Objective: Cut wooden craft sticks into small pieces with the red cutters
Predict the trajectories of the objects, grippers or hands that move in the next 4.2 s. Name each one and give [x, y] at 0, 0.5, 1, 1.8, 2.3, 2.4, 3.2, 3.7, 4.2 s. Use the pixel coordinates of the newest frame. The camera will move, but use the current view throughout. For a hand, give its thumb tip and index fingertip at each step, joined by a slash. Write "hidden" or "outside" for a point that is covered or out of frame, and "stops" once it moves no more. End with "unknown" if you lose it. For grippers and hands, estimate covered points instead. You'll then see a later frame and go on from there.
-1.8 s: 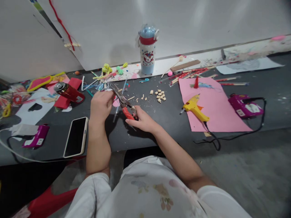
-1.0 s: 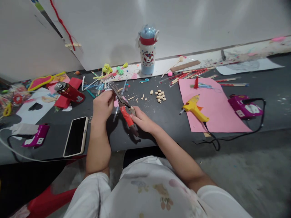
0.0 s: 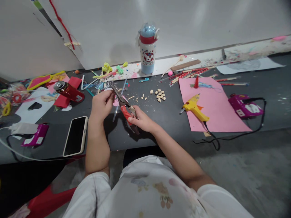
red-handled cutters: [125, 106] [125, 106] [132, 101] [132, 101] [132, 100] [132, 100] [127, 104] [126, 106] [126, 106]
thin wooden craft stick: [115, 91] [115, 91] [120, 86] [120, 87] [120, 87] [120, 86] [118, 90] stops
left hand: [115, 95]/[114, 101] [114, 94]/[114, 101] [132, 102]/[131, 102] [139, 112]/[137, 103] [138, 111]/[137, 102] [138, 111]/[138, 101] [117, 95]/[117, 90] [115, 95]/[117, 91] [117, 96]/[118, 92]
right hand: [126, 119]/[128, 110] [126, 120]/[130, 114] [129, 110]/[131, 106] [128, 117]/[133, 99] [129, 116]/[133, 99] [128, 116]/[132, 100] [132, 112]/[131, 108] [128, 115]/[131, 110] [127, 115]/[131, 110]

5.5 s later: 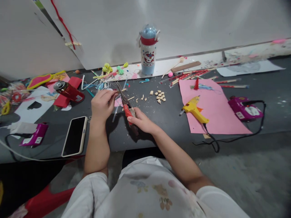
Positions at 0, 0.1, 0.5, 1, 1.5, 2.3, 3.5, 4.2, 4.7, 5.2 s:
left hand: [117, 96]/[118, 92] [117, 96]/[117, 92] [132, 109]/[132, 99] [135, 114]/[133, 101] [135, 116]/[134, 103] [136, 114]/[133, 101] [114, 96]/[117, 95] [114, 96]/[118, 96] [116, 95]/[114, 98] [133, 107]/[132, 99]
right hand: [126, 118]/[129, 114] [127, 116]/[130, 114] [128, 114]/[131, 109] [125, 118]/[128, 104] [126, 119]/[129, 108] [127, 116]/[129, 107] [131, 112]/[129, 109] [125, 116]/[127, 109] [124, 115]/[130, 110] [125, 117]/[129, 109]

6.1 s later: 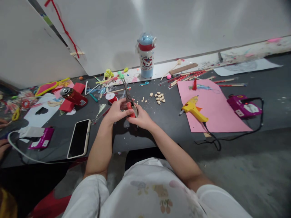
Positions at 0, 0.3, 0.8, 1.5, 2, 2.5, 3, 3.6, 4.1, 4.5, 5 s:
red-handled cutters: [130, 102] [130, 103] [127, 107] [126, 108] [126, 107] [126, 108] [130, 103] [129, 103] [129, 104] [128, 106] [126, 107]
left hand: [135, 112]/[134, 100] [122, 102]/[123, 101] [117, 99]/[119, 95] [116, 100]/[118, 103] [114, 101]/[119, 102] [116, 100]/[119, 99] [136, 108]/[135, 103] [136, 109]/[135, 104] [129, 102]/[128, 97] [119, 97]/[118, 92] [118, 99]/[120, 97]
right hand: [126, 119]/[130, 108] [128, 113]/[132, 108] [132, 115]/[131, 111] [130, 115]/[130, 112] [126, 118]/[129, 112] [125, 121]/[131, 117] [128, 115]/[129, 109] [128, 116]/[129, 101] [126, 116]/[131, 109] [132, 112]/[130, 110] [128, 116]/[131, 112]

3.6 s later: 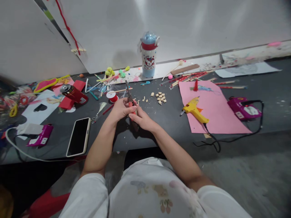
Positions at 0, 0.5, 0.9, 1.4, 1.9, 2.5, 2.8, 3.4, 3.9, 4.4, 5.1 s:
left hand: [137, 109]/[136, 103] [131, 101]/[129, 96] [120, 96]/[120, 91] [119, 97]/[122, 95] [119, 98]/[122, 97] [119, 98]/[122, 96] [119, 98]/[122, 97] [131, 104]/[129, 101] [139, 110]/[138, 102] [138, 109]/[137, 103] [123, 96]/[124, 89]
right hand: [129, 115]/[130, 100] [127, 116]/[131, 108] [133, 111]/[131, 109] [129, 115]/[131, 111] [128, 117]/[132, 111] [129, 114]/[131, 111] [127, 120]/[131, 113] [129, 113]/[132, 109] [128, 118]/[130, 106] [128, 117]/[132, 100] [128, 115]/[133, 110]

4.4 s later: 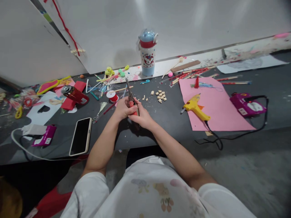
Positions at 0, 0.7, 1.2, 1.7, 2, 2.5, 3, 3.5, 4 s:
left hand: [138, 108]/[136, 102] [122, 95]/[123, 88] [126, 93]/[126, 89] [124, 90]/[122, 88] [123, 90]/[121, 91] [123, 89]/[118, 92] [123, 90]/[122, 88] [118, 93]/[121, 90] [117, 94]/[121, 91]
right hand: [128, 116]/[132, 99] [128, 114]/[133, 109] [130, 114]/[133, 109] [131, 113]/[133, 110] [132, 113]/[133, 109] [131, 113]/[133, 111] [130, 113]/[133, 110] [127, 117]/[133, 104] [128, 119]/[133, 103]

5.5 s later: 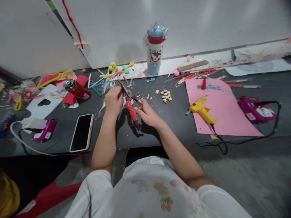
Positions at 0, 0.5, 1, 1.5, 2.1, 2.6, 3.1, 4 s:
red-handled cutters: [130, 101] [130, 101] [130, 101] [130, 101] [131, 101] [136, 97] stops
thin wooden craft stick: [123, 88] [123, 88] [122, 88] [122, 88] [124, 89] [127, 85] stops
left hand: [122, 92]/[124, 94] [121, 91]/[125, 91] [122, 92]/[125, 93] [121, 93]/[124, 95] [123, 91]/[125, 94] [136, 95]/[135, 102] [141, 97]/[141, 101] [126, 89]/[126, 82]
right hand: [134, 108]/[136, 103] [134, 108]/[137, 103] [135, 108]/[136, 103] [135, 108]/[136, 104] [132, 116]/[136, 109] [134, 105]/[136, 108] [134, 107]/[134, 101] [134, 107]/[136, 106]

